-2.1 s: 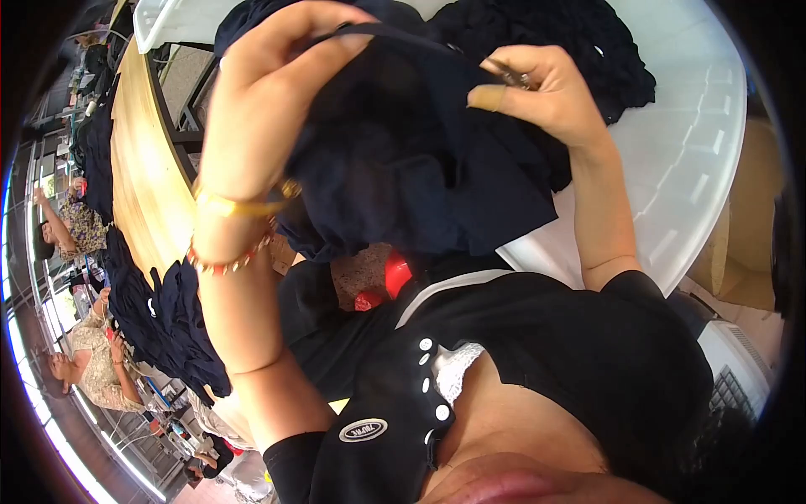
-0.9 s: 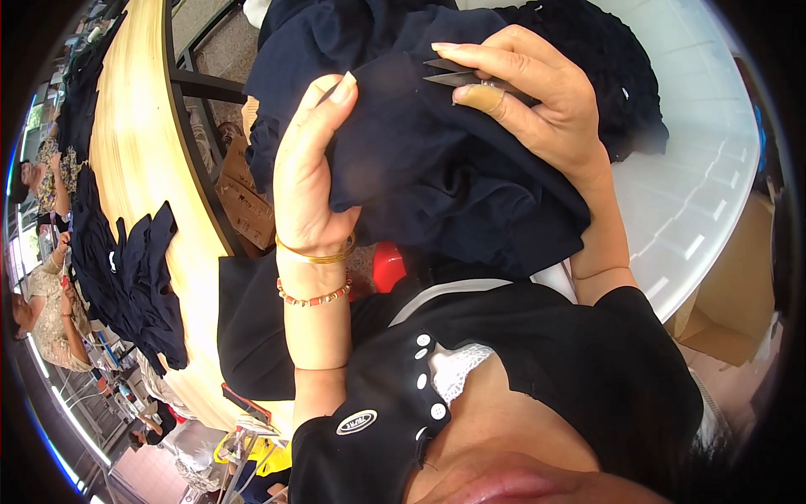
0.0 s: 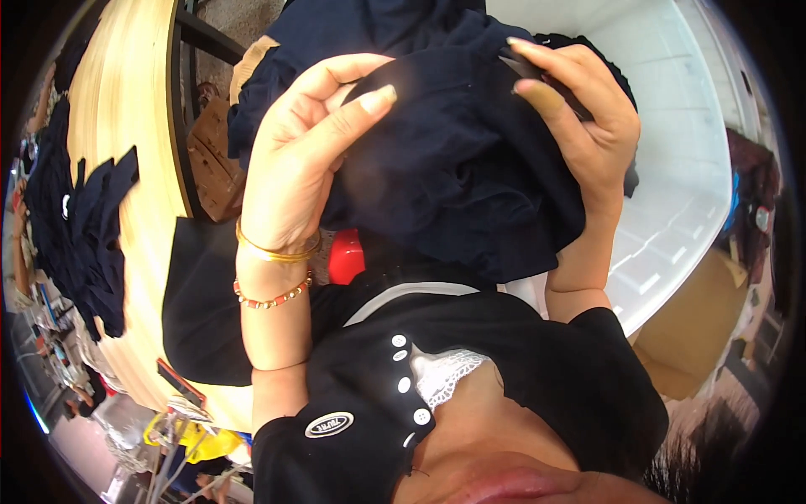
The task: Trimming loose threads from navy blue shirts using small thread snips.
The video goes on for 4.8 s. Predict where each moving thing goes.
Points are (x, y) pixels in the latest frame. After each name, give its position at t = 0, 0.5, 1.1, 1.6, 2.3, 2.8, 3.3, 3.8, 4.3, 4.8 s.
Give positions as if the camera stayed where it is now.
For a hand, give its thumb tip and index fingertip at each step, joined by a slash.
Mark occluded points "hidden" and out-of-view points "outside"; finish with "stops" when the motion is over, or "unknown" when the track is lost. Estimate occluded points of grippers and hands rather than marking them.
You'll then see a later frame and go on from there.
small metal thread snips: (534, 71) (460, 94) (505, 98) (596, 61) (496, 117) (603, 77) (630, 77) (589, 56) (606, 102) (559, 52)
navy blue shirt: (453, 164) (454, 183) (467, 187) (480, 169) (469, 196) (463, 187) (132, 148) (104, 285) stops
navy blue shirt: hidden hidden hidden hidden hidden hidden hidden hidden (389, 38) (377, 131)
left hand: (381, 93)/(391, 59) (374, 110)/(386, 53) (396, 116)/(405, 32) (424, 110)/(448, 68) (412, 135)/(429, 49) (456, 155)/(473, 112) unknown
right hand: (517, 86)/(518, 47) (457, 122)/(434, 68) (455, 119)/(451, 61) (550, 57)/(571, 30) (490, 141)/(475, 95) (576, 88)/(596, 44) (632, 84)/(624, 59) (594, 74)/(586, 45) (586, 108)/(580, 86) (541, 60)/(522, 28)

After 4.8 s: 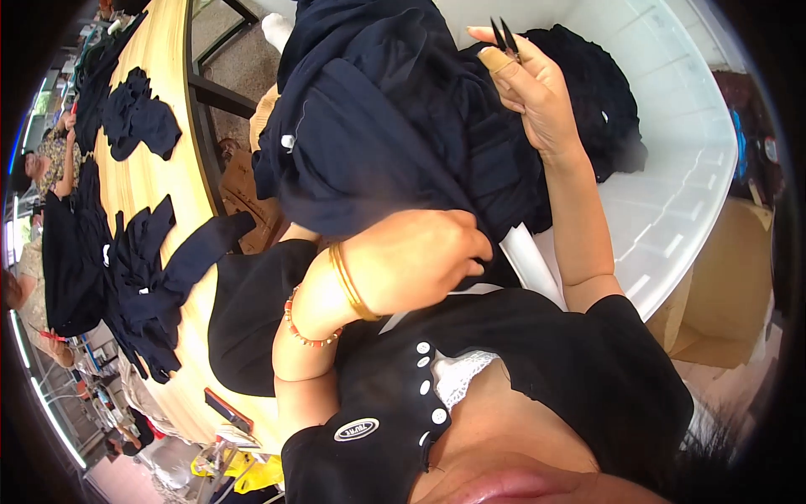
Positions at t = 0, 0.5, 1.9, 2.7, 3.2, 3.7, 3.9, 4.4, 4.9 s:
small metal thread snips: (506, 44) (477, 41) (439, 78) (385, 112) (381, 114) (376, 120) (385, 105) (507, 34) (394, 112)
navy blue shirt: (371, 145) (382, 147) (294, 211) (324, 216) (308, 223) (310, 227) (313, 226) (349, 191) (344, 207)
left hand: (470, 271)/(484, 254) (296, 133)/(298, 114) (290, 124)/(305, 104) (325, 133)/(332, 111) (321, 128)/(325, 109) (329, 131)/(329, 112) (335, 130)/(336, 110) (348, 139)/(358, 114) (344, 133)/(360, 119)
right hand: (491, 56)/(473, 34) (454, 52)/(441, 39) (417, 94)/(411, 61) (388, 127)/(364, 99) (385, 130)/(359, 104) (386, 135)/(362, 112) (382, 126)/(368, 97) (453, 40)/(463, 39) (402, 128)/(374, 95)

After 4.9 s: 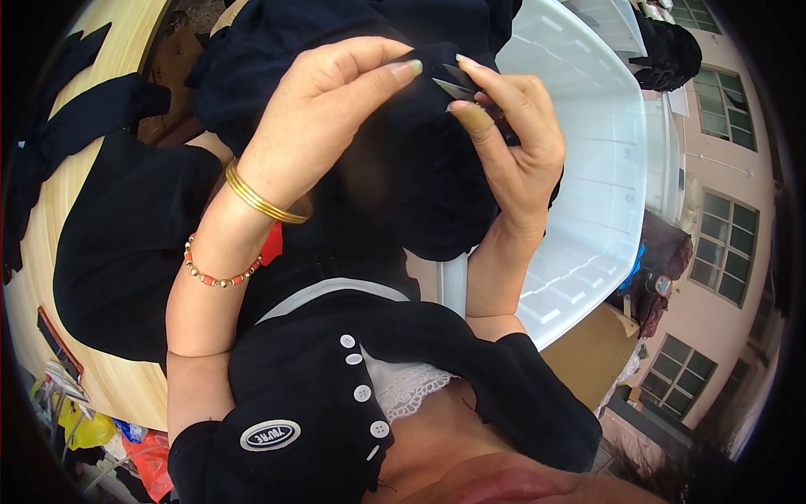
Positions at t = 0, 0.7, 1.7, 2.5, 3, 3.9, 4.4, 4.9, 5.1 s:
small metal thread snips: (466, 89) (479, 89) (452, 103) (533, 83) (565, 101) (506, 90) (444, 64) (443, 60) (433, 62)
navy blue shirt: (416, 151) (424, 163) (411, 170) (432, 143) (298, 111) hidden hidden hidden hidden
navy blue shirt: hidden hidden hidden hidden hidden (393, 57) (396, 102) (388, 107) (383, 110)
left hand: (414, 68)/(426, 68) (419, 82)/(421, 70) (406, 99)/(415, 79) (419, 100)/(380, 102) unknown
right hand: (452, 106)/(469, 62) (441, 98)/(452, 70) (443, 117)/(457, 79) (508, 98)/(534, 70) (550, 126)/(563, 105) (486, 105)/(508, 78) (434, 77)/(443, 41) (427, 76)/(440, 37) (420, 79)/(430, 37)

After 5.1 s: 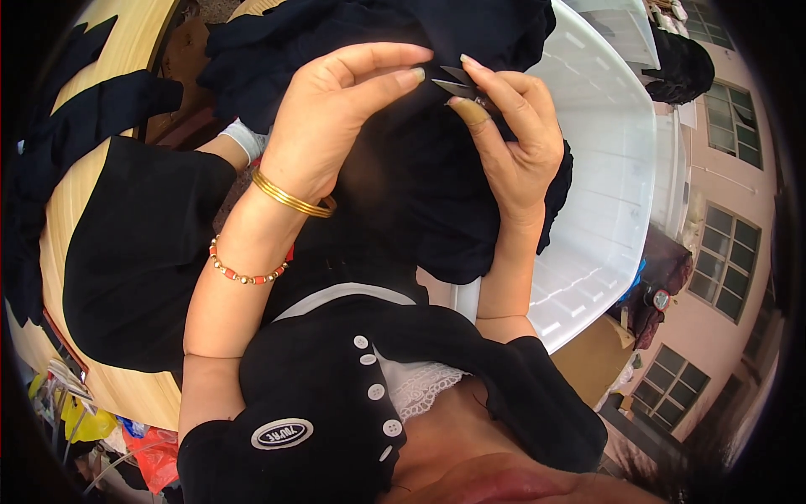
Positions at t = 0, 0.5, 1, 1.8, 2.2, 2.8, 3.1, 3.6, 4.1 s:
small metal thread snips: (469, 89) (462, 86) (487, 72) (597, 129) (517, 121) (494, 110) (486, 109) (544, 139) (539, 113)
navy blue shirt: (416, 139) (422, 143) (433, 149) (453, 156) (400, 161) (400, 160) (399, 162) (425, 163) (433, 160)
left hand: (411, 77)/(424, 53) (412, 85)/(426, 63) (434, 98)/(449, 77) (442, 116)/(463, 95) (395, 91)/(418, 76) (400, 90)/(423, 70) (408, 96)/(424, 74) (435, 116)/(440, 93) (430, 123)/(445, 107)
right hand: (453, 104)/(469, 64) (458, 100)/(469, 69) (461, 97)/(472, 54) (568, 102)/(575, 100) (490, 130)/(525, 88) (473, 126)/(499, 86) (469, 126)/(491, 89) (494, 122)/(512, 113) (506, 104)/(532, 84)

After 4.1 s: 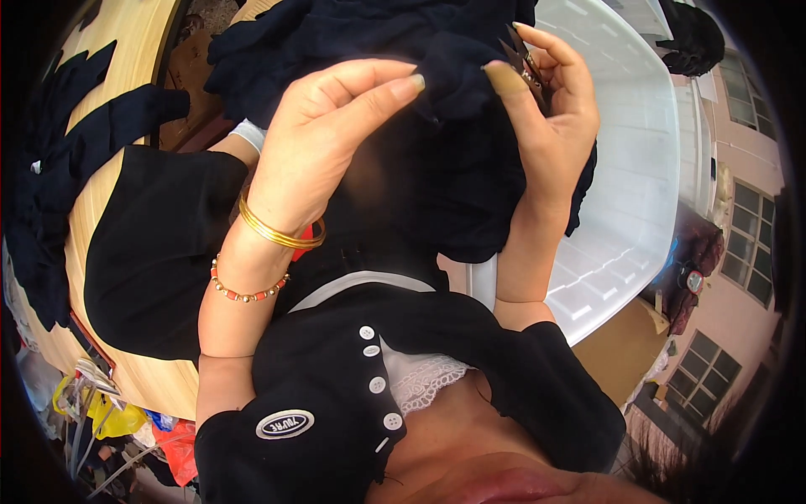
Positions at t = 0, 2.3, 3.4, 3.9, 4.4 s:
small metal thread snips: (529, 71) hidden hidden (552, 187) (406, 265)
navy blue shirt: (441, 139) (42, 190) stops
navy blue shirt: hidden hidden (551, 200) (340, 104) (385, 128)
left hand: (406, 90)/(424, 75) (152, 25)/(165, 10) (597, 110)/(616, 39) unknown
right hand: (492, 65)/(516, 42) (632, 113)/(642, 89) (564, 152)/(556, 140) (507, 188)/(516, 171) (384, 270)/(383, 261)

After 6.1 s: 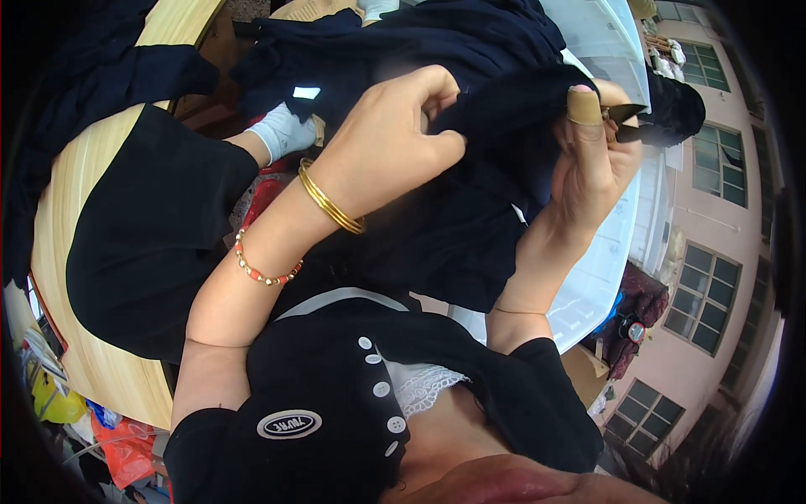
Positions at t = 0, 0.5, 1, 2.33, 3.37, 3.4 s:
small metal thread snips: (617, 121) (552, 99) (485, 92) (522, 107) (477, 119) (472, 124)
navy blue shirt: (466, 189) (447, 180) (442, 184) (438, 191) (424, 189) (423, 190)
left hand: (458, 132)/(447, 117) (437, 79)/(449, 70) unknown
right hand: (567, 92)/(563, 88) (522, 94)/(547, 75) (468, 107)/(488, 70) (485, 104)/(516, 71) (467, 137)/(473, 107) (465, 143)/(469, 113)

